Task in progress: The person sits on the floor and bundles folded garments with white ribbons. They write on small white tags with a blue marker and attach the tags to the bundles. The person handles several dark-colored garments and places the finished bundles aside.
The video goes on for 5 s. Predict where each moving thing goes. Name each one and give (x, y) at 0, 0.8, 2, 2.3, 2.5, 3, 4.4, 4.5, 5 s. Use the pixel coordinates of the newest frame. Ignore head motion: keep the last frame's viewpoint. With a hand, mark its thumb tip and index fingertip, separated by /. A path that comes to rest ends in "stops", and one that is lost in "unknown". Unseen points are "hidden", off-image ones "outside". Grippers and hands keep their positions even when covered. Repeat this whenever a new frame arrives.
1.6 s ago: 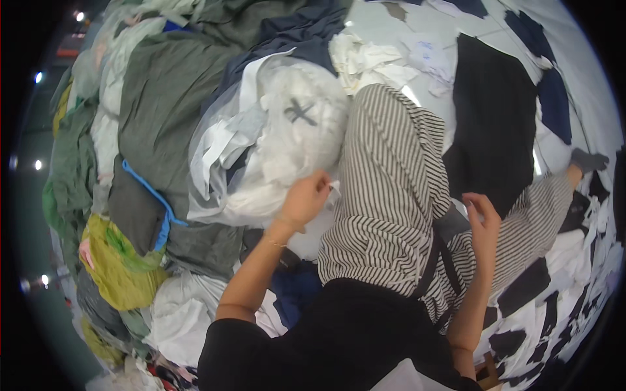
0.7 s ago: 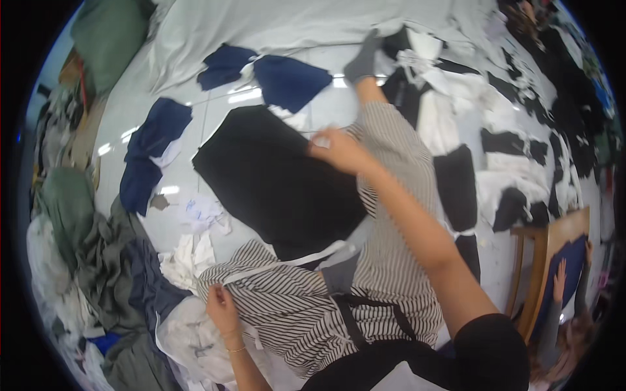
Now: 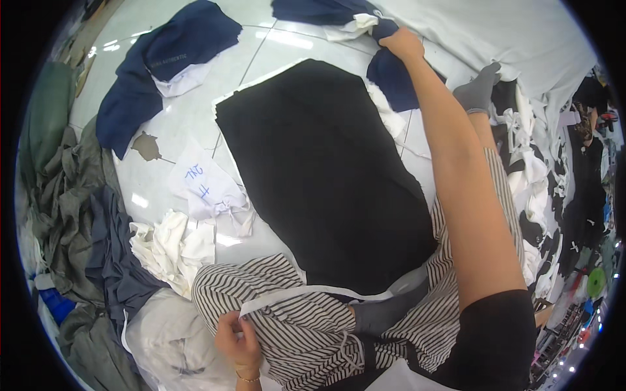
white ribbon strip: (323, 289) (317, 276) (315, 283) (310, 284) (312, 280) (299, 276) (291, 259) (291, 261) (378, 325)
small tied navy fabric bundle: (381, 39) (569, 324) (401, 57) (400, 52) stops
tied black and white fabric bundle: (518, 147) (518, 147) (518, 147) (518, 147) (510, 145) (522, 171) (558, 303) (560, 305) (562, 309)
left hand: (242, 319)/(239, 317) (228, 294)/(223, 290) (218, 302)/(214, 297) (212, 304)/(208, 300) (212, 300)/(210, 297) (211, 297)/(205, 292) (206, 279)/(199, 273) (207, 280)/(198, 271) (473, 313)/(485, 286)
right hand: (379, 43)/(394, 33) (587, 318)/(584, 311) (406, 52)/(417, 55) (484, 78)/(486, 77) (508, 125)/(510, 118) (538, 136)/(536, 139) (591, 277)/(589, 282) (591, 279)/(588, 285) (587, 289)/(584, 295)

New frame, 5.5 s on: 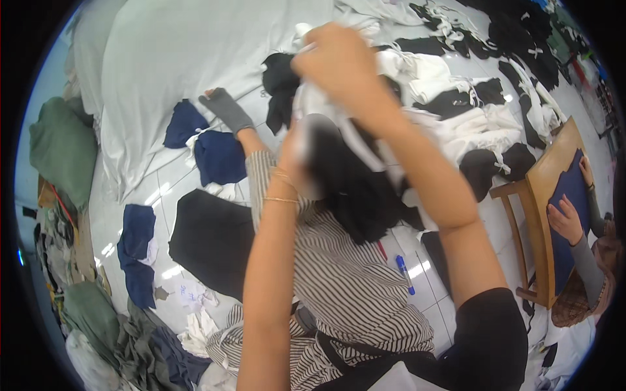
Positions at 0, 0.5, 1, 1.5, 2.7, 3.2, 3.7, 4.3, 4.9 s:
tied black and white fabric bundle: (337, 152) (332, 148) (315, 142) (310, 145) (310, 145) (306, 148) (297, 147) (311, 145) (292, 149)
large tied navy fabric bundle: hidden (359, 98) (350, 104) (337, 121) (299, 158) stops
left hand: (297, 109)/(311, 110) (329, 135)/(311, 126) (327, 150)/(323, 148) (331, 156)/(325, 147) (357, 164)/(350, 150) stops
right hand: (302, 63)/(310, 50) (362, 155)/(376, 136) (323, 128)/(341, 112) (381, 117)/(381, 120) (327, 106)/(320, 102) (316, 119)/(320, 109) (314, 113)/(316, 118) (336, 36)/(340, 33) (318, 74)/(317, 81)

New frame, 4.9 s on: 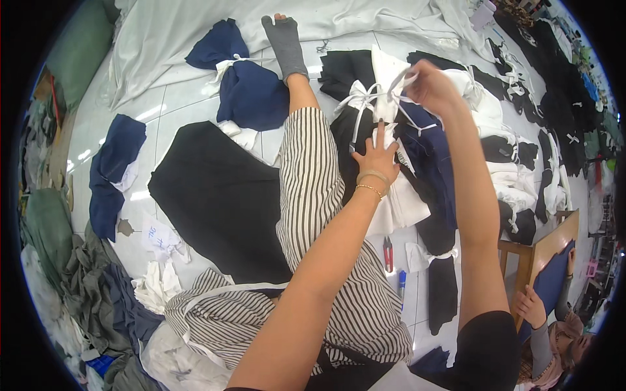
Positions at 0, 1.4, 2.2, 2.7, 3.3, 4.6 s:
tied black and white fabric bundle: (375, 127) (380, 131) (380, 139) (388, 140) (381, 136) (388, 97)
large tied navy fabric bundle: (430, 147) (440, 147) (575, 233) (530, 267) (528, 257) hidden
left hand: (394, 168)/(395, 147) (397, 168)/(396, 146) (388, 168)/(384, 142) (389, 173)/(391, 146) (386, 170)/(388, 143) (383, 89)/(362, 79)
right hand: (414, 63)/(410, 69) (419, 147)/(434, 114) (612, 249)/(612, 240) (543, 258)/(558, 259) (544, 254)/(559, 249) (392, 99)/(412, 83)

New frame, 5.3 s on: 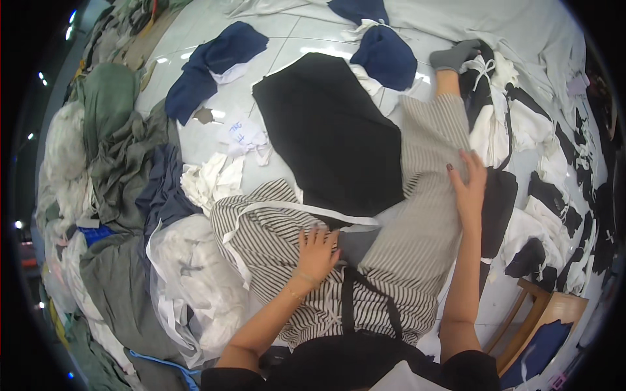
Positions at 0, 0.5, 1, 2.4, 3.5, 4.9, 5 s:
white ribbon strip: (293, 206) (293, 206) (293, 206) (341, 218) (350, 227) stops
red thread snips: hidden hidden hidden (451, 236) hidden (339, 259) (340, 259)
left hand: (340, 247)/(341, 228) (343, 172)/(318, 147) unknown
right hand: (455, 166)/(461, 149) (315, 144)/(306, 130) (372, 83)/(372, 74) (452, 238)/(458, 239) (463, 233)/(456, 237) (347, 256)/(349, 259) (348, 256)/(351, 263)

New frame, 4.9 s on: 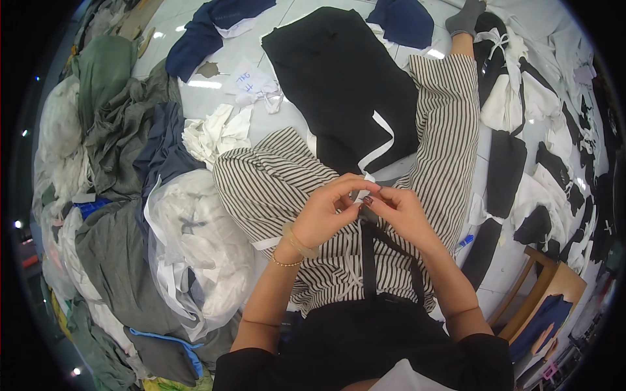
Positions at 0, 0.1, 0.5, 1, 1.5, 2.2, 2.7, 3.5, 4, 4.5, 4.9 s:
white ribbon strip: (366, 174) (366, 174) (366, 174) (367, 173) (369, 172) (315, 170) (322, 161) (486, 103) (436, 92) (381, 84) (384, 82)
stack of black fabric panels: (342, 86) (342, 86) (342, 86) (342, 86) (342, 86) (342, 86) (342, 86) (353, 88) (347, 87) (353, 76) (355, 73)
red thread snips: (366, 199) (366, 199) (367, 201) (369, 203) (373, 204) (487, 176) hidden hidden hidden hidden hidden
left hand: (356, 210)/(375, 188) (357, 211)/(376, 188) (359, 212)/(378, 189) (360, 215)/(381, 191) (363, 218)/(384, 193) (257, 244)/(262, 225) (371, 197)/(364, 193) (322, 108)/(308, 118) (322, 109)/(307, 116) (345, 117)/(324, 106) (327, 101)/(314, 101)
right hand: (369, 201)/(370, 207) (371, 202)/(372, 210) (370, 204)/(374, 211) (371, 206)/(372, 211) (374, 206)/(374, 214) (489, 164)/(482, 168) (450, 169)/(452, 137) (526, 89)/(522, 88) (376, 68)/(385, 54) (308, 89)/(316, 79) (313, 82)/(318, 79)

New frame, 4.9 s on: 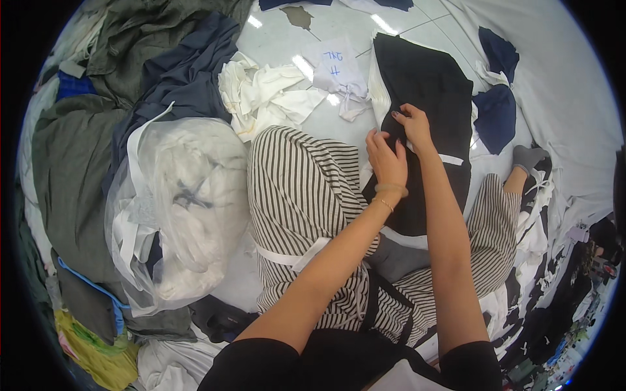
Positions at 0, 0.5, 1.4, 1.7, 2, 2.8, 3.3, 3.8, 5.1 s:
white ribbon strip: (449, 159) (451, 159) (455, 162) (475, 168) (494, 175) (505, 200) (505, 200) (477, 298) hidden
stack of black fabric panels: (428, 130) (427, 130) (431, 134) (435, 135) (443, 151) (432, 147) (443, 159) (439, 158) (486, 209)
left hand: (399, 143)/(387, 134) (396, 145)/(390, 150) (411, 185)/(398, 171) (424, 216)/(429, 190) (427, 221)/(435, 199) (432, 178)/(445, 175) (405, 248)/(410, 238) (402, 234)/(406, 230) (446, 281)/(456, 271)
right hand: (392, 112)/(397, 111) (398, 111)/(397, 112) (411, 112)/(406, 114) (442, 122)/(436, 120) (509, 156)/(507, 155) (452, 183)/(457, 183) (465, 181)/(468, 180) (509, 310)/(510, 305) (454, 285)/(454, 281)

